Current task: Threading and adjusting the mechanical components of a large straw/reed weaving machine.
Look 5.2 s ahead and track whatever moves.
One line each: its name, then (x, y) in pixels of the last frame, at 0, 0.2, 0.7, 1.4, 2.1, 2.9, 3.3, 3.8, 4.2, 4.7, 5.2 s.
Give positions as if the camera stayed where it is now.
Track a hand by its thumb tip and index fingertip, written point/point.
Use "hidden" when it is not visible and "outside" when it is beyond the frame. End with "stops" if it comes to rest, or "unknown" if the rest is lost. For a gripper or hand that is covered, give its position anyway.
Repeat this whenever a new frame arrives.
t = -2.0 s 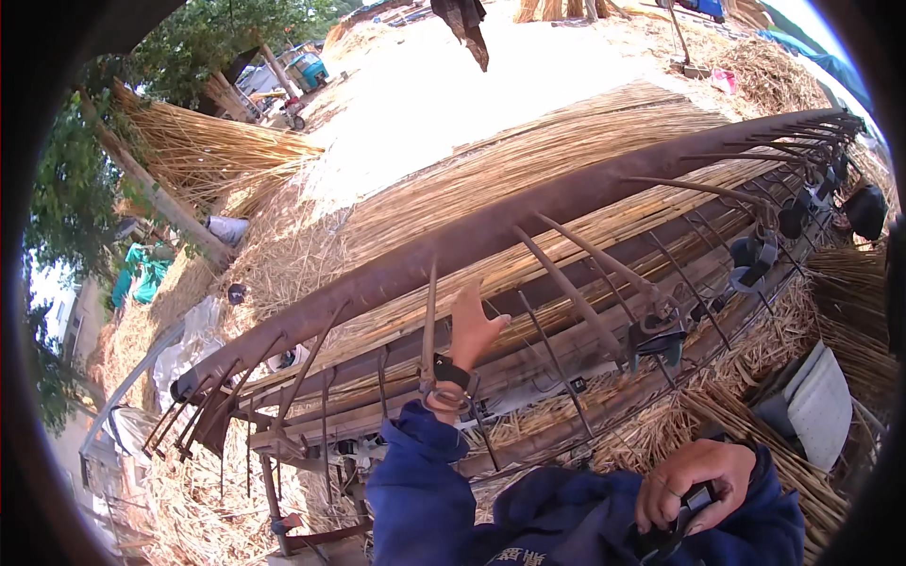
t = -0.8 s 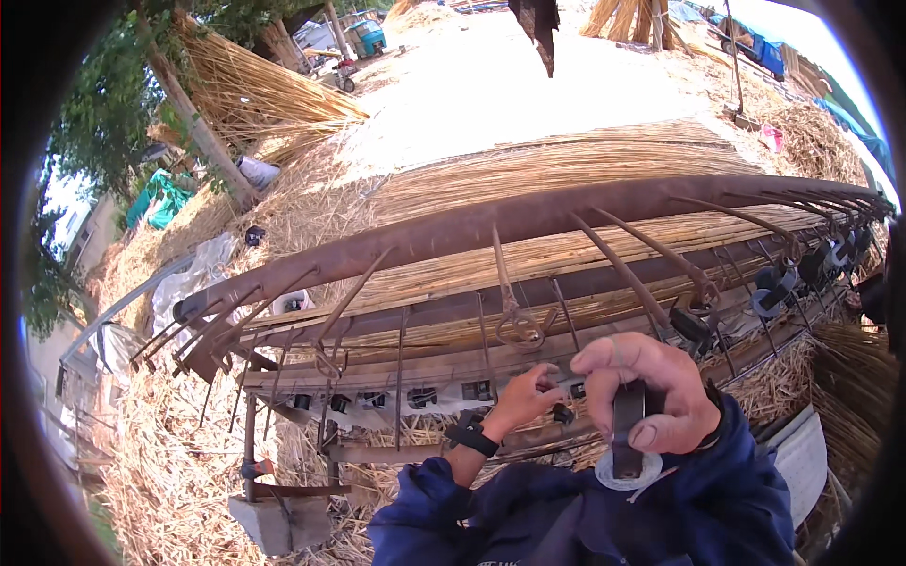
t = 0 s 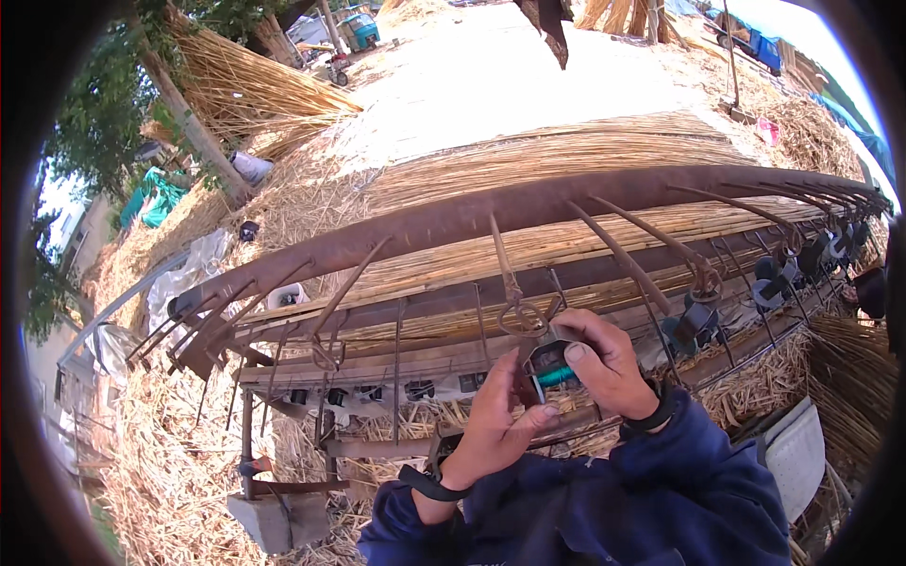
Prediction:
green thread spool in metal holder: (549, 368) (573, 366) (559, 354) stops
dark thread spool in metal holder: hidden hidden hidden hidden hidden (440, 348) (483, 378) (557, 432) (612, 469) (538, 564) (425, 339)
left hand: (564, 403)/(541, 349) (563, 376)/(554, 336) (491, 337)/(477, 335) (496, 317)/(504, 302) (492, 455)/(497, 442) (466, 384)/(481, 354) (442, 356)/(451, 361) (476, 267)/(479, 271) (479, 289)/(482, 285) (496, 305)/(501, 305) (443, 374)/(456, 364)
right hand: (572, 349)/(562, 328) (609, 345)/(587, 312) (601, 417)/(595, 423) (503, 347)/(491, 327) (480, 505)/(482, 504) (466, 328)/(444, 332) (507, 349)/(485, 354) (613, 446)/(590, 440) (634, 462)/(630, 441) (582, 565)/(583, 544) (462, 327)/(440, 317)

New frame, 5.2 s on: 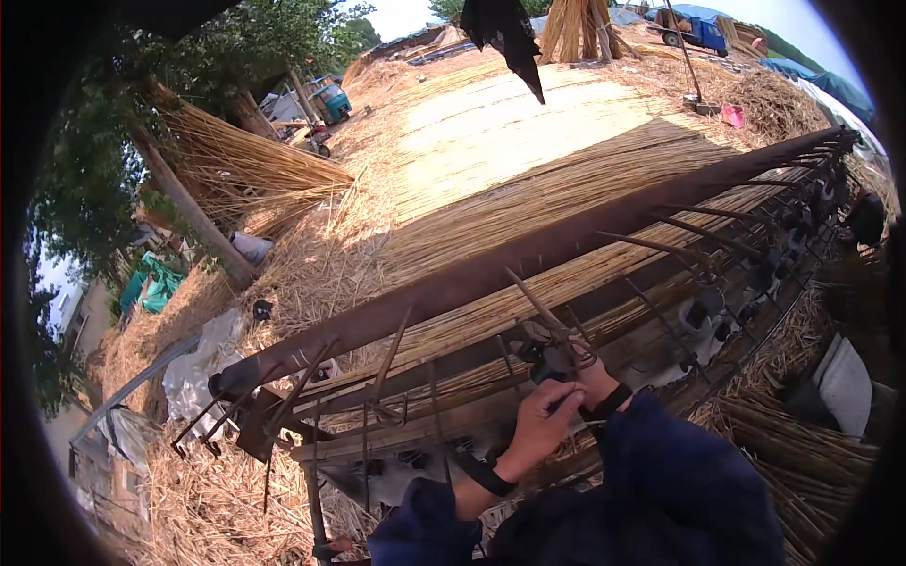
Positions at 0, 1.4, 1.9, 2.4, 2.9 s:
dark thread spool in metal holder: (549, 361) (661, 479) (599, 410) (598, 385) (598, 385)
left hand: (575, 388)/(580, 377) (617, 452)/(615, 431) (595, 428)/(596, 409) (536, 374)/(515, 352) (487, 396)/(493, 401)
right hand: (570, 345)/(546, 342) (646, 501)/(611, 468) (605, 401)/(608, 388) (662, 359)/(631, 355) (600, 434)/(598, 443)

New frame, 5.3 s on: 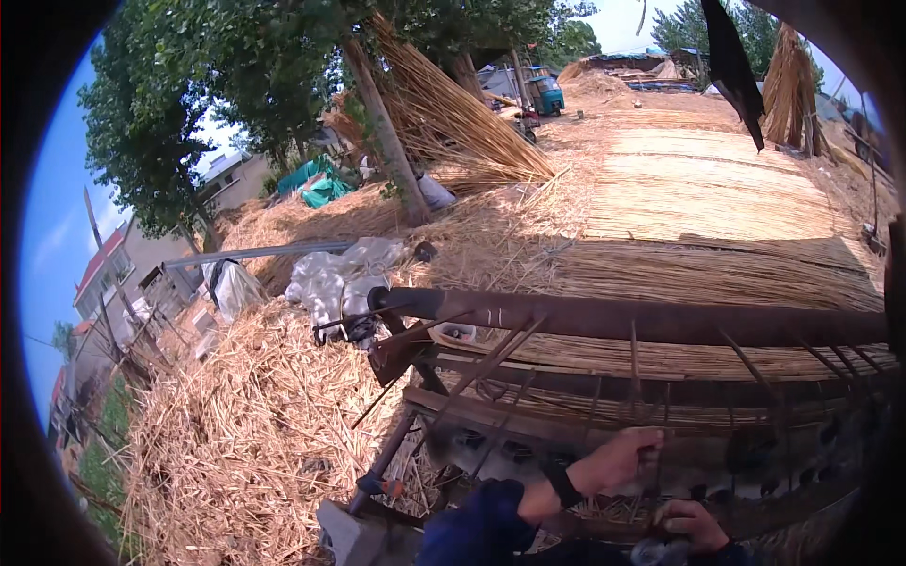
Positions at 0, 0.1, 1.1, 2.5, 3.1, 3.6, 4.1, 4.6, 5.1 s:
dark thread spool in metal holder: (660, 550) (676, 552) (781, 474) (633, 420) (634, 536) (669, 491) (629, 444) stops
left hand: (660, 430)/(667, 434) (660, 407)/(666, 412) (662, 374)/(659, 376) (622, 428)/(626, 418) (623, 411)/(627, 421) (622, 530)/(638, 524) (585, 510)/(591, 490) (571, 455)/(573, 451) (559, 432)/(551, 407)
right hand: (673, 516)/(667, 523) (687, 527)/(682, 531) (791, 481)/(796, 458) (649, 397)/(635, 400) (641, 532)/(637, 508) (644, 491)/(657, 399) (669, 518)/(660, 516) (646, 533)/(640, 536) (586, 492)/(582, 486)

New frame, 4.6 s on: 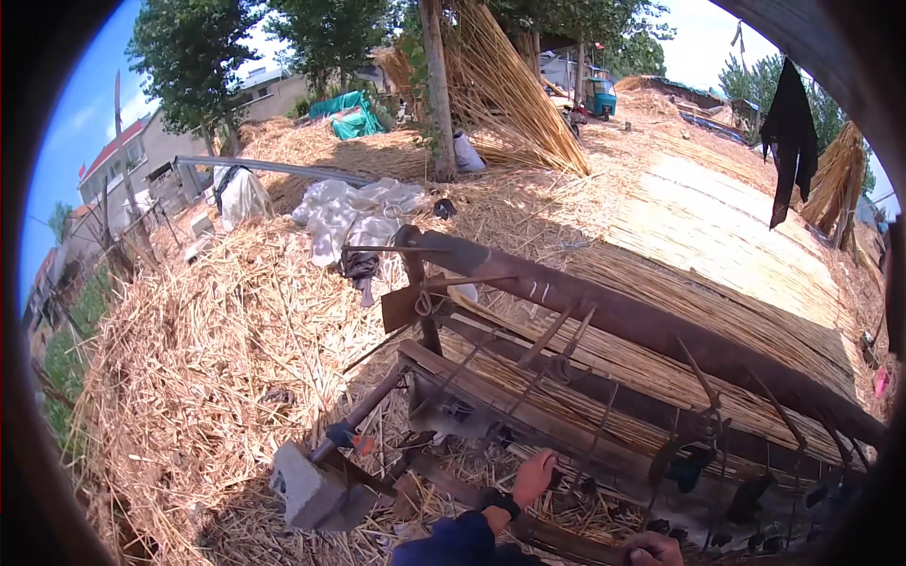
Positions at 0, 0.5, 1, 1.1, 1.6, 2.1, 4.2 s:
blue-rimmed thread spool in metal holder: hidden (580, 518) (551, 482) (552, 480) (533, 544) hidden (563, 502)
left hand: (554, 454)/(556, 449) (563, 429)/(555, 401) (585, 415)/(598, 427) (586, 412)/(597, 417) (575, 489)/(583, 480) (530, 518)/(529, 511) (535, 443)/(543, 457)
right hand: (634, 550)/(626, 552) (590, 499)/(584, 492) (560, 452)/(556, 448) (566, 450)/(553, 450) (551, 526)/(526, 524) outside (593, 464)/(563, 463)

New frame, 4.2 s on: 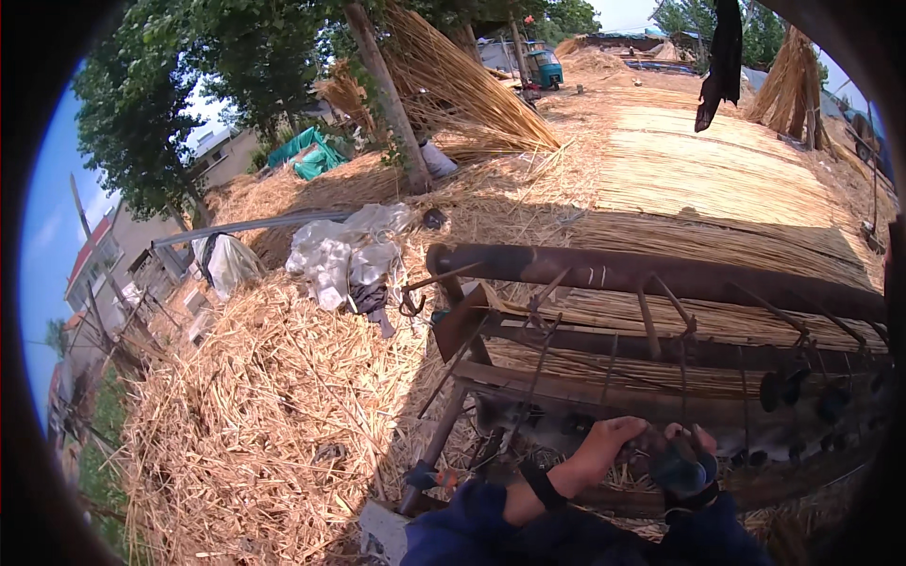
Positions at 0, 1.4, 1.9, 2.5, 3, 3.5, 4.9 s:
blue-rimmed thread spool in metal holder: (679, 464) (759, 516) outside (670, 515) (646, 405) (679, 496) (674, 482)
left hand: (642, 419)/(650, 429) (642, 354)/(642, 340) (654, 350)/(652, 348) (651, 399)/(676, 376) (653, 420)/(655, 401) (658, 404)/(659, 419) (661, 476)/(670, 453)
right hand: (694, 420)/(670, 428) (771, 494)/(780, 478) unknown

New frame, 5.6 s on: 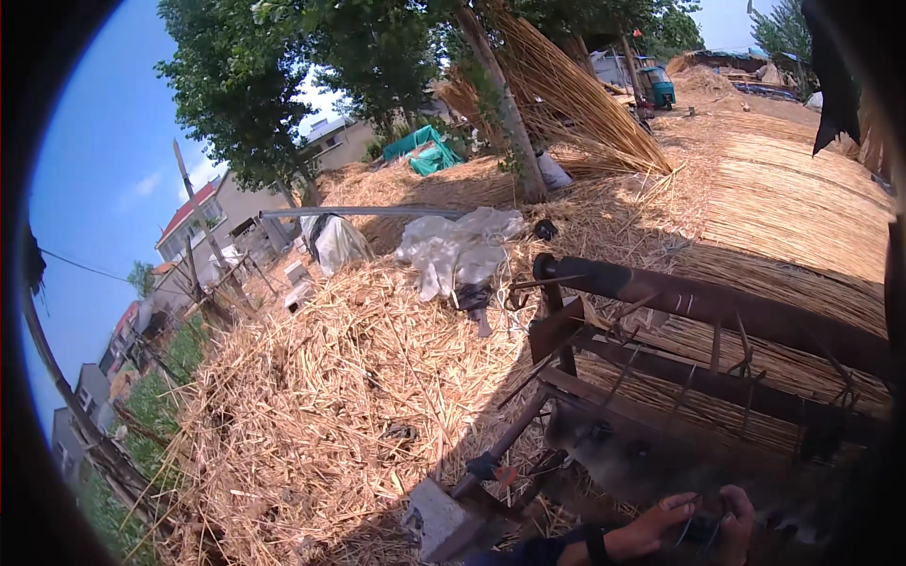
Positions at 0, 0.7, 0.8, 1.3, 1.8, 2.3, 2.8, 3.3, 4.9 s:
blue-rimmed thread spool in metal holder: (704, 524) (702, 523) (707, 514) (731, 437) (730, 422) (735, 421) (741, 411) stops
left hand: (696, 502)/(712, 495) (682, 551)/(704, 497) (683, 536)/(702, 480) (702, 468)/(708, 419) (712, 439)/(714, 408) (705, 440)/(702, 389) (672, 408)/(661, 399) (632, 454)/(634, 451) (641, 427)/(651, 404)
right hand: (727, 519)/(723, 492) (729, 508)/(725, 492) (731, 501)/(725, 488) (750, 432)/(739, 417) (754, 417)/(746, 402) (771, 417)/(759, 403) (686, 519)/(691, 509) (692, 514)/(695, 506) (638, 453)/(621, 458)

